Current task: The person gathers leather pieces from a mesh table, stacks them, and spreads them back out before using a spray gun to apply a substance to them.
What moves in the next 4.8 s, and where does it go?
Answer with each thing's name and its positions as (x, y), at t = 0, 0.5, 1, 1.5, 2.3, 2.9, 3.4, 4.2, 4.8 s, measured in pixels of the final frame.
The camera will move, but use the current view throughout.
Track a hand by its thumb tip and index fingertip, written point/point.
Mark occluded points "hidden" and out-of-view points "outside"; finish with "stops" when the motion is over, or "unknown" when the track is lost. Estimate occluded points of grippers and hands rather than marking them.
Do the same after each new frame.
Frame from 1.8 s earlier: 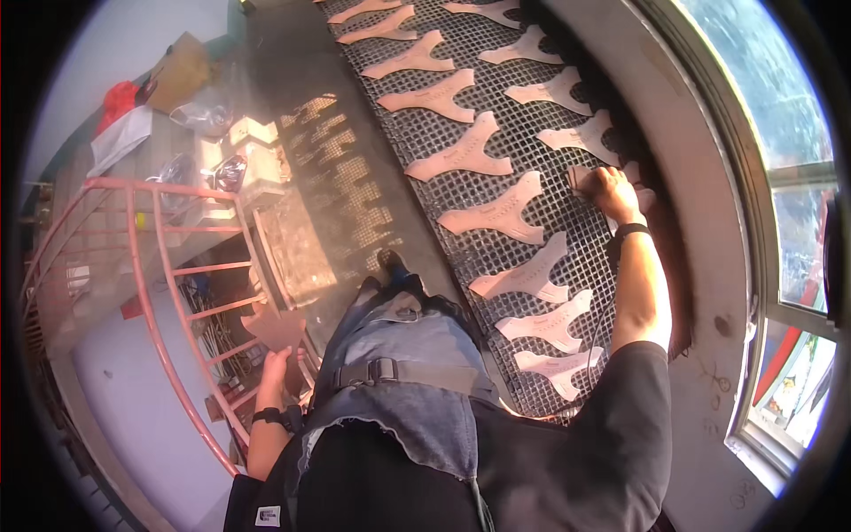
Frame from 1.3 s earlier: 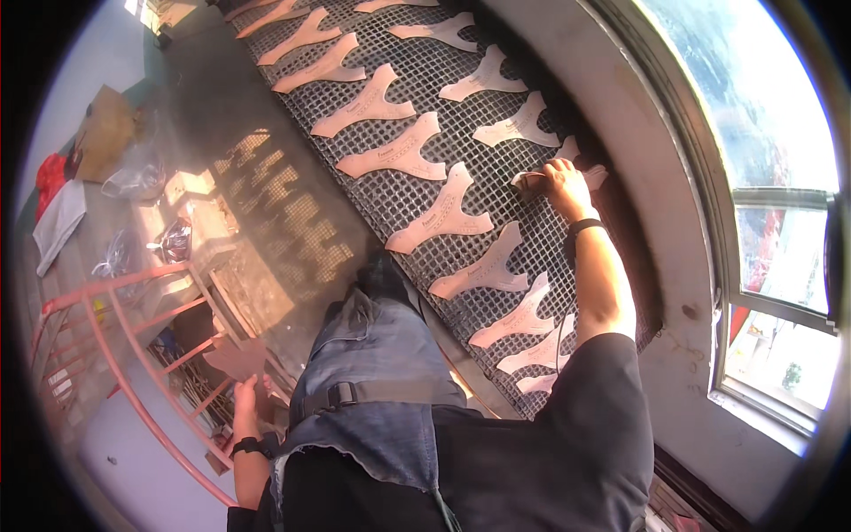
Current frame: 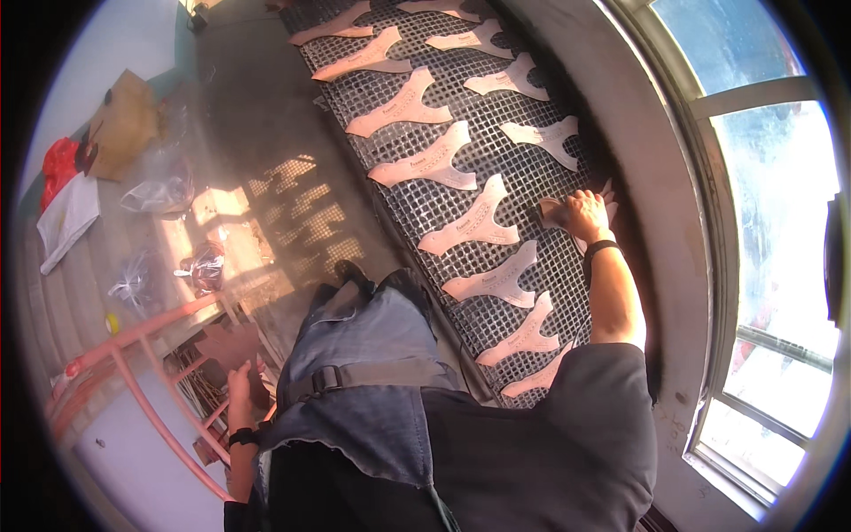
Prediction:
fanned bunch of leather pieces: (231, 346) (195, 283) (191, 259) (176, 244) (157, 147) (172, 131) (173, 135) (176, 116) outside
stack of leather pieces: (565, 210) (530, 142) (503, 90) (465, 51) (438, 14) (440, 13) outside outside outside
Y-shaped leather piece: (545, 136) (551, 159) hidden hidden hidden hidden hidden hidden hidden
Y-shaped leather piece: (509, 80) (509, 80) (527, 82) hidden hidden hidden hidden hidden hidden
left hand: (247, 362)/(255, 361) (207, 301)/(213, 298) (203, 276)/(211, 276) (188, 259)/(196, 259) (160, 161)/(168, 165) (173, 141)/(181, 143) (174, 145)/(182, 147) (177, 124)/(185, 127) outside
right hand: (564, 221)/(567, 202) (531, 154)/(531, 134) (504, 96)/(495, 79) (465, 61)/(457, 44) (441, 23)/(430, 10) (436, 19)/(438, 8) outside (291, 9)/outside (315, 12)/outside

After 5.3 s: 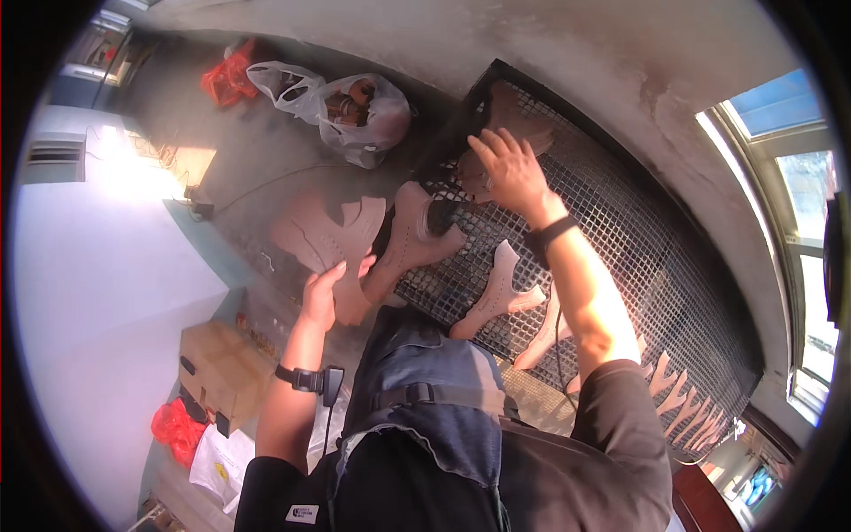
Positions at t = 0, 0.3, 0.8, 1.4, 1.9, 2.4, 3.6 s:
fanned bunch of leather pieces: (332, 249) (326, 297) (334, 311) (365, 338) (389, 337) (427, 304) (330, 376)
pile of brown leather pieces: (505, 133) (505, 133) (500, 147) (390, 327) hidden hidden hidden
left hand: (345, 264)/(359, 251) (335, 318)/(348, 301) (347, 330)/(362, 315) (352, 366)/(389, 340) (417, 382)/(415, 343) (443, 337)/(439, 306) (348, 387)/(350, 373)
right hand: (493, 179)/(470, 142) (510, 172)/(472, 155) (503, 165)/(487, 150) (413, 413)/(365, 416) (426, 375)/(421, 331) (474, 336)/(459, 309) (550, 183)/(543, 182)

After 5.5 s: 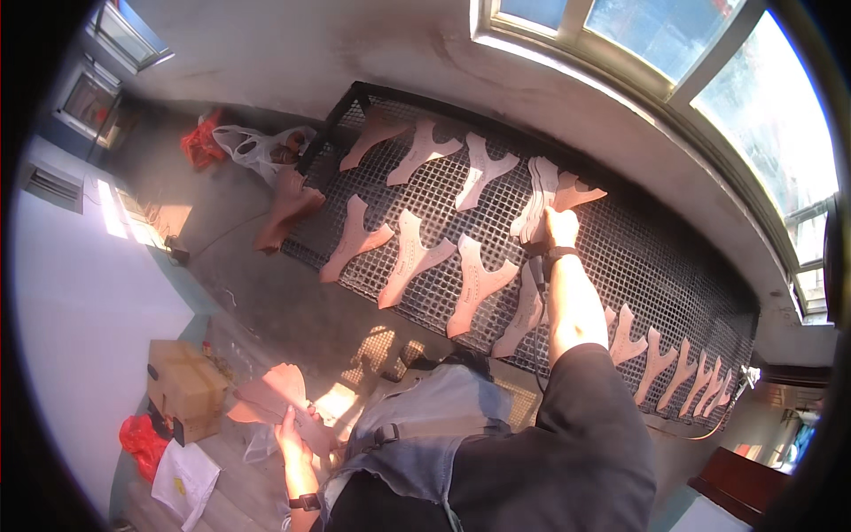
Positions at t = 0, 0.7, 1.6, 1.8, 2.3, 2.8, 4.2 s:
fanned bunch of leather pieces: (278, 402) (320, 391) (430, 467) (457, 471) (523, 465) (537, 489) (700, 405)
left hand: (290, 408)/(294, 402) (338, 402)/(335, 391) (445, 474)/(439, 464) (472, 475)/(464, 465) (537, 470)/(527, 460) (548, 493)/(544, 483) (701, 421)/(695, 412)
right hand: (544, 206)/(557, 217) (624, 245)/(622, 263) (667, 282)/(666, 285) (691, 283)/(686, 291) (685, 298)/(688, 308) (702, 309)/(713, 299) (712, 404)/(702, 403)

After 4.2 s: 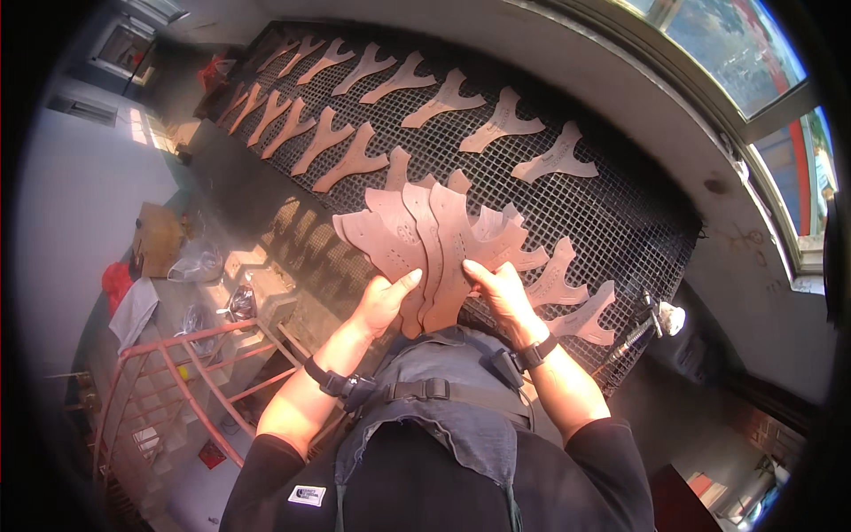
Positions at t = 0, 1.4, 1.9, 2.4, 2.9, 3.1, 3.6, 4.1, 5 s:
fanned bunch of leather pieces: (425, 246) (340, 323) (342, 381) (360, 356) (362, 412) (386, 427) (430, 442) (522, 457) (535, 515)
Y-shaped leather piece: hidden (607, 190) (609, 192) (499, 285) (407, 462) (415, 500) (445, 510) hidden hidden
left hand: (416, 269)/(427, 262) (352, 341)/(361, 335) (355, 396)/(362, 390) (373, 369)/(396, 363) (399, 436)/(408, 420) (413, 459)/(423, 442) (452, 483)/(455, 460) (517, 490)/(523, 475) outside
right hand: (466, 263)/(461, 263) (573, 220)/(567, 196) (585, 220)/(581, 210) (510, 318)/(499, 310) (430, 489)/(418, 476) (421, 508)/(407, 495) (444, 488)/(439, 489) (542, 496)/(544, 498) outside/(555, 531)

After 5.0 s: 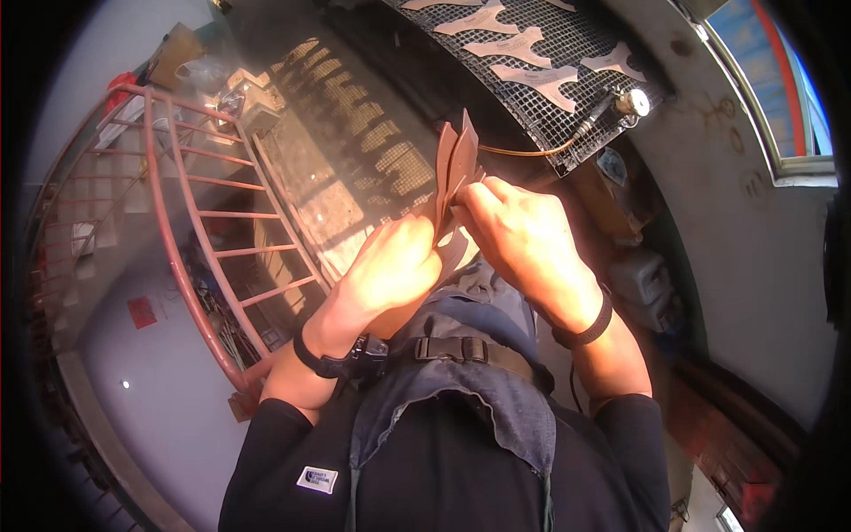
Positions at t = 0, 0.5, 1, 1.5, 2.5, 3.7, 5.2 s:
fanned bunch of leather pieces: (453, 170) (436, 205) (432, 202) (489, 139) (518, 131) (351, 52) (420, 37)
Y-shaped leather piece: hidden hidden (425, 286) (556, 201) (548, 148) (565, 17) (585, 31)
left hand: (427, 262)/(431, 247) (403, 284)/(399, 279) (423, 256)/(443, 225) (519, 185)/(521, 196) (539, 171)/(544, 152) (353, 72)/(365, 70) (425, 48)/(432, 61)
right hand: (467, 218)/(482, 215) (435, 262)/(443, 255) (496, 252)/(511, 256) (577, 225)/(563, 245) (585, 219)/(576, 216) (576, 22)/(576, 33) (614, 101)/(606, 106)

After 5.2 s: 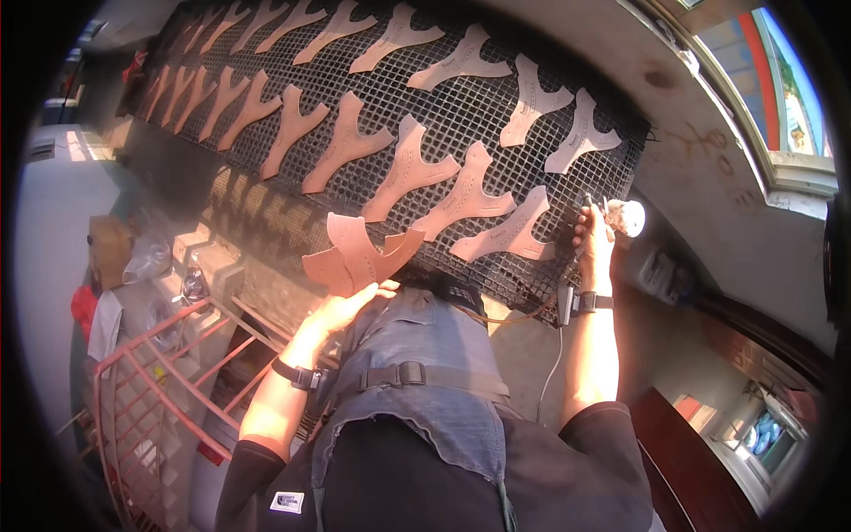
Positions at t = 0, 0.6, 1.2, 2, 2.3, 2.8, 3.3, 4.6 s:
fanned bunch of leather pieces: (356, 259) (266, 222) (325, 172) (361, 151) (355, 157) (352, 164) (359, 157) (307, 171)
spray gun with white cup: (613, 217) (685, 246) (606, 214) (654, 148) (667, 125) (632, 116) (606, 194) (629, 176)
left hand: (375, 285)/(388, 284) (269, 253)/(275, 261) (325, 213)/(334, 230) (365, 190)/(371, 206) (362, 196)/(369, 212) (358, 203)/(368, 219) (358, 197)/(367, 211) (307, 208)/(322, 215)
right hand: (594, 205)/(584, 211) (682, 216)/(654, 223) (568, 218)/(572, 211) (623, 158)/(621, 168) (636, 127)/(635, 137) (599, 134)/(598, 141) (566, 210)/(567, 224) (596, 180)/(596, 184)

